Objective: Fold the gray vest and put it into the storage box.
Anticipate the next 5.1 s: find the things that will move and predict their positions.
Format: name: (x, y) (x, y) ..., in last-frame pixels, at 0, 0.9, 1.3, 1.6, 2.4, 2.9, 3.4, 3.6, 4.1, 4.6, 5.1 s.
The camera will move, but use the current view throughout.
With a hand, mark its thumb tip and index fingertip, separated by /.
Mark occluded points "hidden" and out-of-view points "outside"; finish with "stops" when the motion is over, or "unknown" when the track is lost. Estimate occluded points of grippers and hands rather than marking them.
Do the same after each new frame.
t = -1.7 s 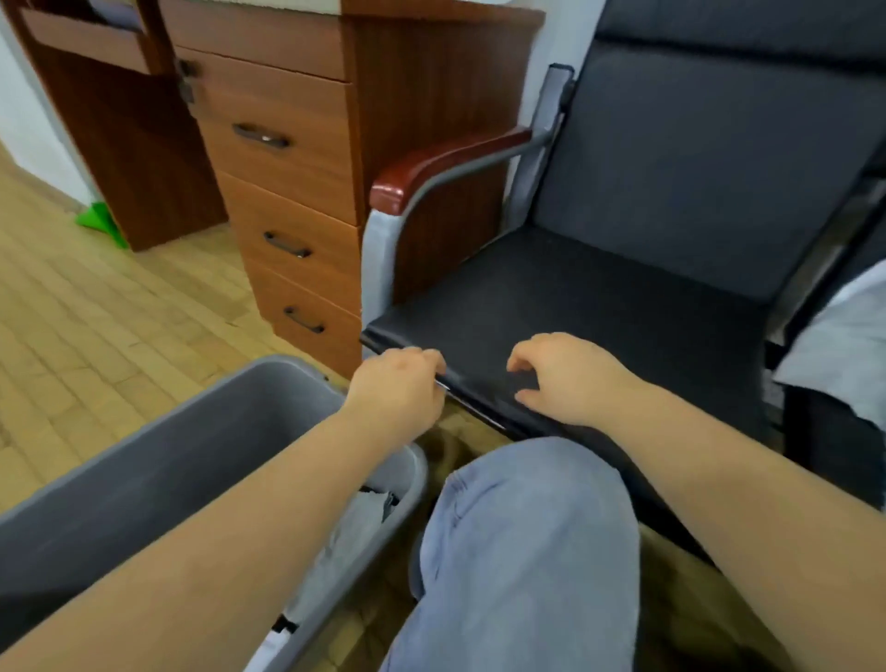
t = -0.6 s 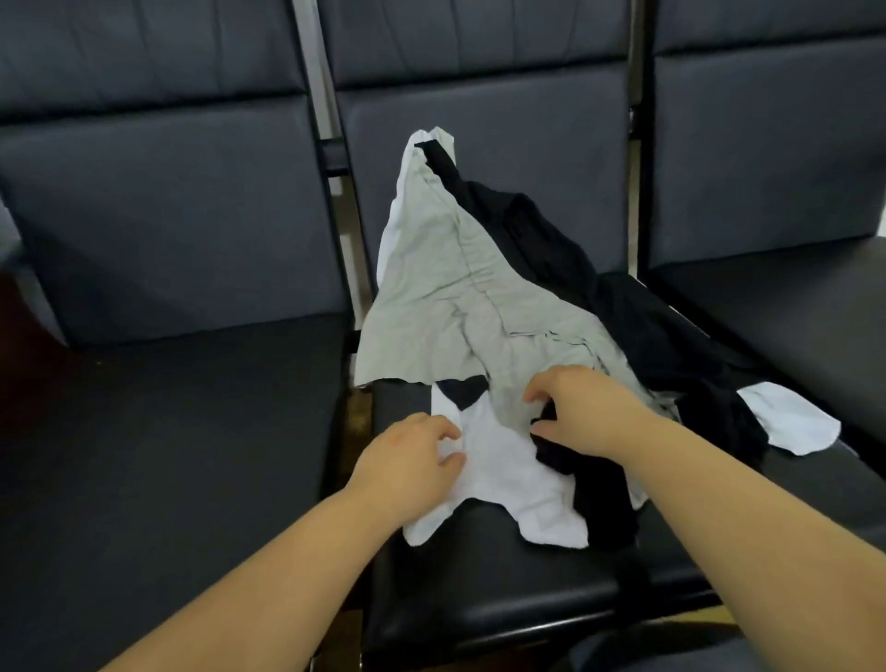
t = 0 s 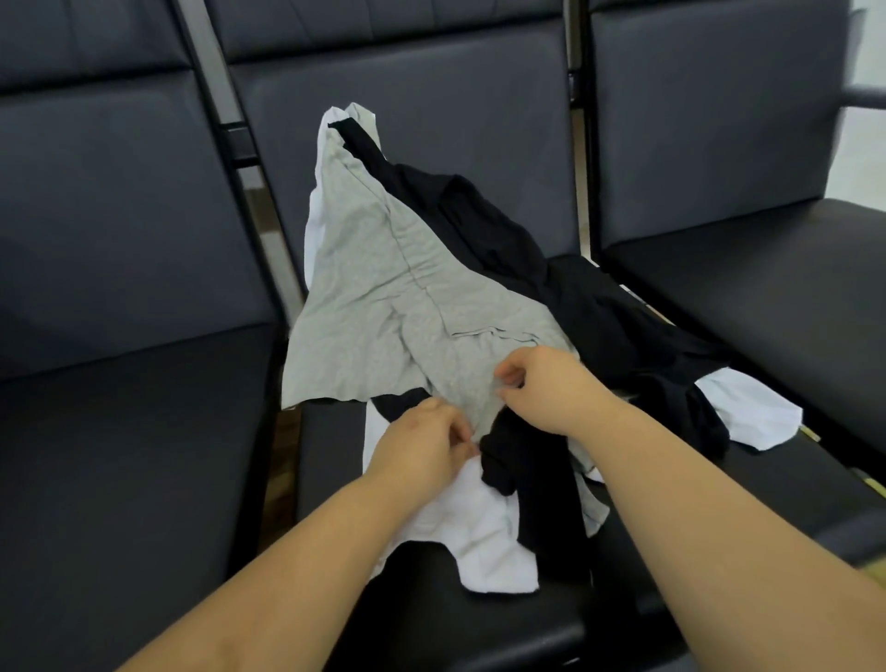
gray vest: (422, 312) (389, 297) (372, 363) (374, 400) (293, 458) (157, 516) (155, 653) outside outside outside (205, 627)
left hand: (476, 437)/(469, 431) (272, 295)/(281, 314) (186, 364)/(197, 378) (215, 441)/(218, 465) (138, 470)/(222, 473) outside outside/(26, 552) outside/(61, 597) outside outside/(98, 607) outside
right hand: (499, 382)/(494, 373) (461, 398)/(507, 399) (455, 372)/(475, 408) (432, 367)/(469, 413) (186, 414)/(185, 471) outside/(101, 579) outside outside outside (34, 598)/(51, 609) (160, 503)/(171, 479)

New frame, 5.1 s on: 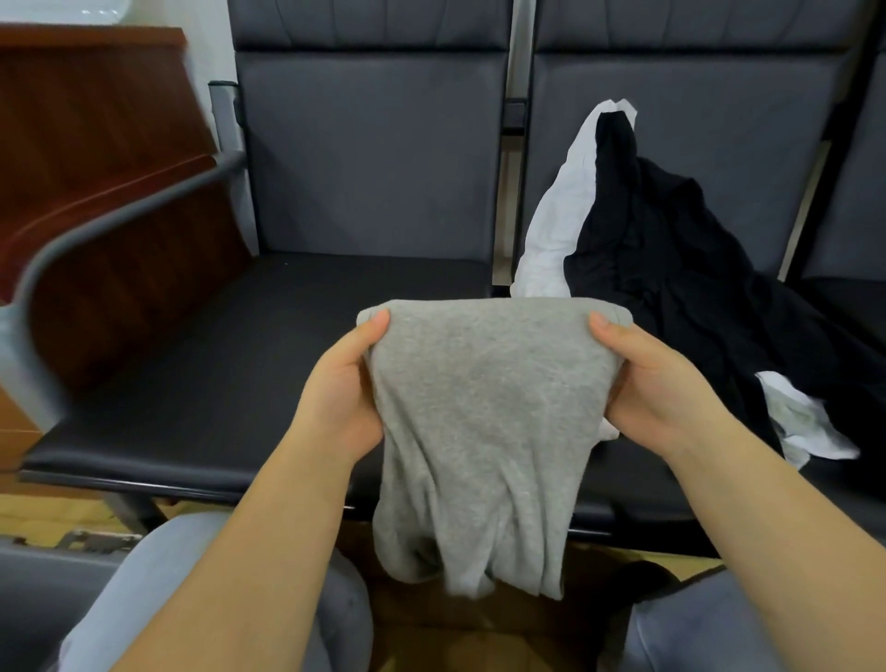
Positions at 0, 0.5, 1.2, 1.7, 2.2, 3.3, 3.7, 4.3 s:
gray vest: (487, 430) (490, 464) (463, 496) (335, 480) (391, 603) (420, 601) (415, 574) (422, 557)
left hand: (389, 315)/(416, 317) (437, 360)/(418, 314) (397, 351)/(445, 370) (156, 221)/(216, 232) (299, 371)/(335, 366) (428, 458)/(463, 456) (309, 395)/(314, 392) (237, 395)/(295, 396)
right hand: (588, 312)/(547, 314) (542, 353)/(530, 359) (526, 306)/(472, 338) (367, 613)/(408, 557) outside/(372, 635) (472, 460)/(445, 430) (526, 446)/(542, 445) (568, 380)/(552, 403)

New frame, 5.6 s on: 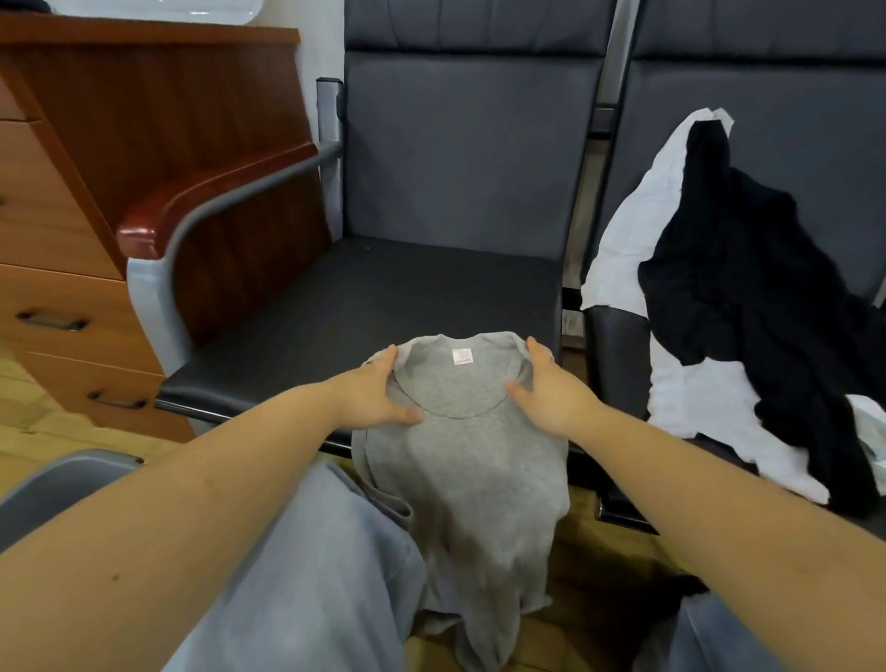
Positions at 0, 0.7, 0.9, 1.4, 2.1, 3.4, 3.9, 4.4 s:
gray vest: (473, 478) (465, 408) (469, 387) (469, 368) (476, 399) (468, 416) (479, 438) (474, 434)
left hand: (426, 412)/(395, 343) (426, 323)/(405, 287) (431, 305)/(414, 269) (436, 291)/(416, 297) (422, 340)/(384, 300) unknown
right hand: (506, 378)/(528, 332) (488, 311)/(497, 286) (489, 294)/(496, 268) (491, 282)/(503, 290) (520, 331)/(534, 305) (555, 340)/(560, 359) (614, 362)/(625, 392) (526, 348)/(539, 355)

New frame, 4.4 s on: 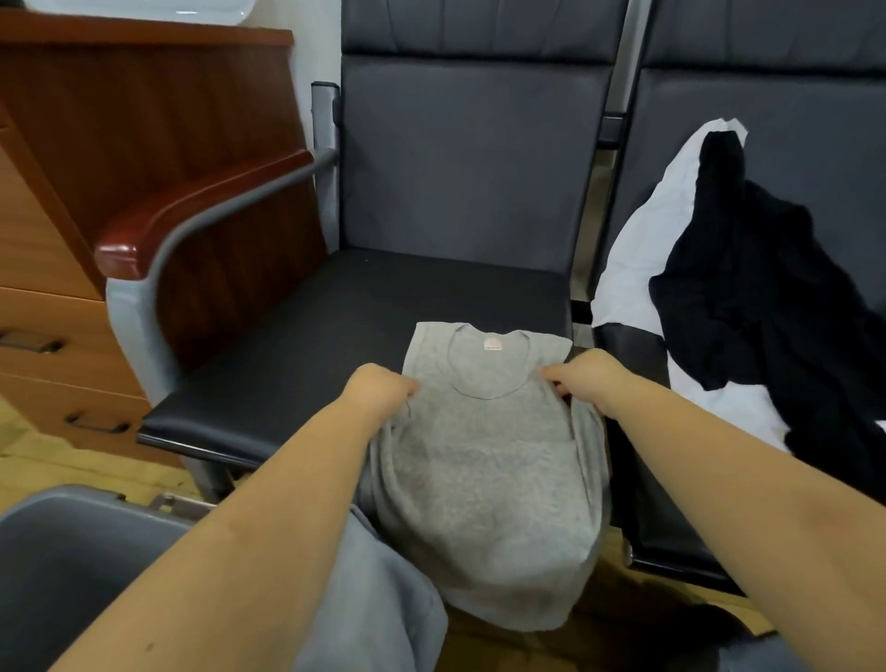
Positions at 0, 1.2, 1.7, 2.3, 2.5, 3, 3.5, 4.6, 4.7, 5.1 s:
gray vest: (487, 468) (501, 465) (503, 517) (498, 513) (492, 503) (520, 455) (550, 447) (427, 300) (426, 295) (426, 329)
left hand: (413, 384)/(404, 391) (414, 359)/(419, 375) (400, 376)/(398, 389) (343, 346)/(371, 360) (317, 301)/(335, 309) (212, 206)/(257, 234) outside/(47, 1) (247, 158)/(242, 135) (244, 166)/(243, 147) (238, 255)/(255, 226)
right hand: (541, 373)/(553, 380) (519, 371)/(527, 369) (590, 479)/(542, 414) (723, 444)/(717, 448) (760, 413)/(747, 420) outside/(876, 203) unknown

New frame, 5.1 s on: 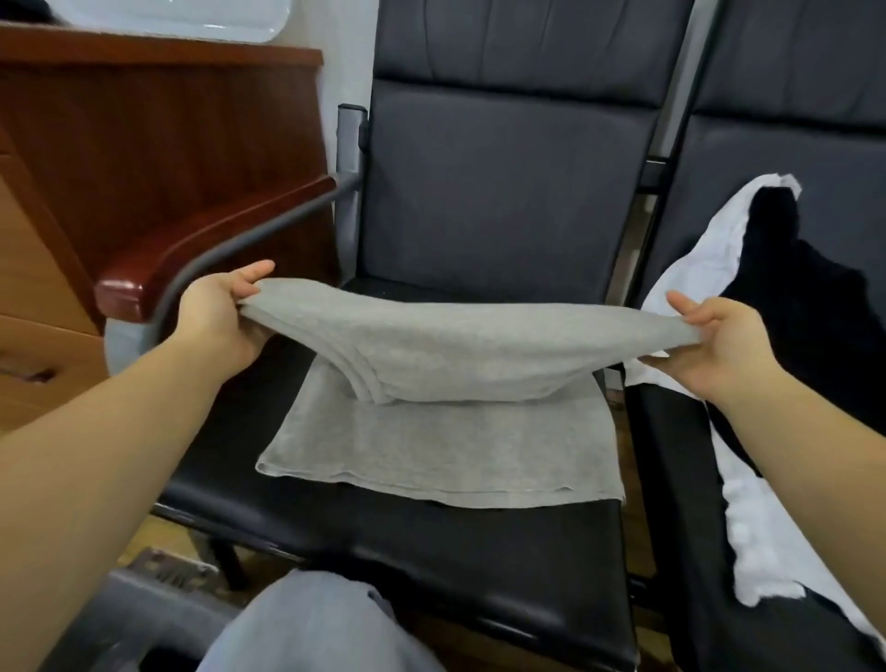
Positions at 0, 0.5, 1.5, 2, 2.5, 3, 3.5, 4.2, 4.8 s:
gray vest: (457, 395) (457, 435) (457, 440) (426, 455) (418, 464) (421, 458) (418, 465) (428, 480) (443, 479)
left hand: (254, 303)/(274, 269) (255, 462)/(270, 445) (301, 432)/(306, 444) (272, 438)/(270, 453) (276, 453)/(267, 458) (257, 480)/(246, 490) (254, 485)/(248, 498) (241, 476)/(263, 474) (269, 446)/(282, 459)
right hand: (681, 326)/(660, 297) (664, 474)/(628, 461) (282, 465)/(296, 426) (224, 527)/(252, 480) (495, 475)/(533, 446) (335, 500)/(360, 453) (533, 469)/(591, 456) (247, 525)/(244, 466) (249, 481)/(271, 453)

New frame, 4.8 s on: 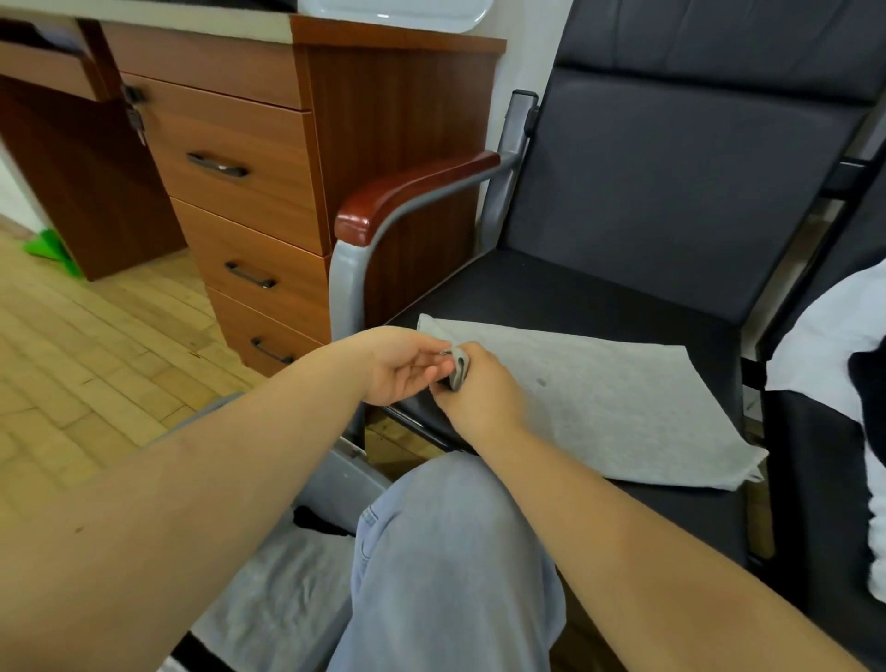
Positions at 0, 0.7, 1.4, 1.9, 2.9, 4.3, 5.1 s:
gray vest: (588, 406) (598, 404) (631, 406) (660, 434) (653, 424) (592, 351) (119, 506)
left hand: (455, 348)/(461, 360) (434, 331)/(433, 336) (581, 271)/(578, 284) (685, 335)/(678, 350) (588, 375)/(573, 383) (506, 327)/(490, 256) outside
right hand: (433, 372)/(448, 358) (466, 347)/(501, 378) (699, 344)/(682, 378) (758, 429)/(765, 433) (709, 407)/(716, 401) (699, 328)/(686, 258) (206, 438)/(181, 383)

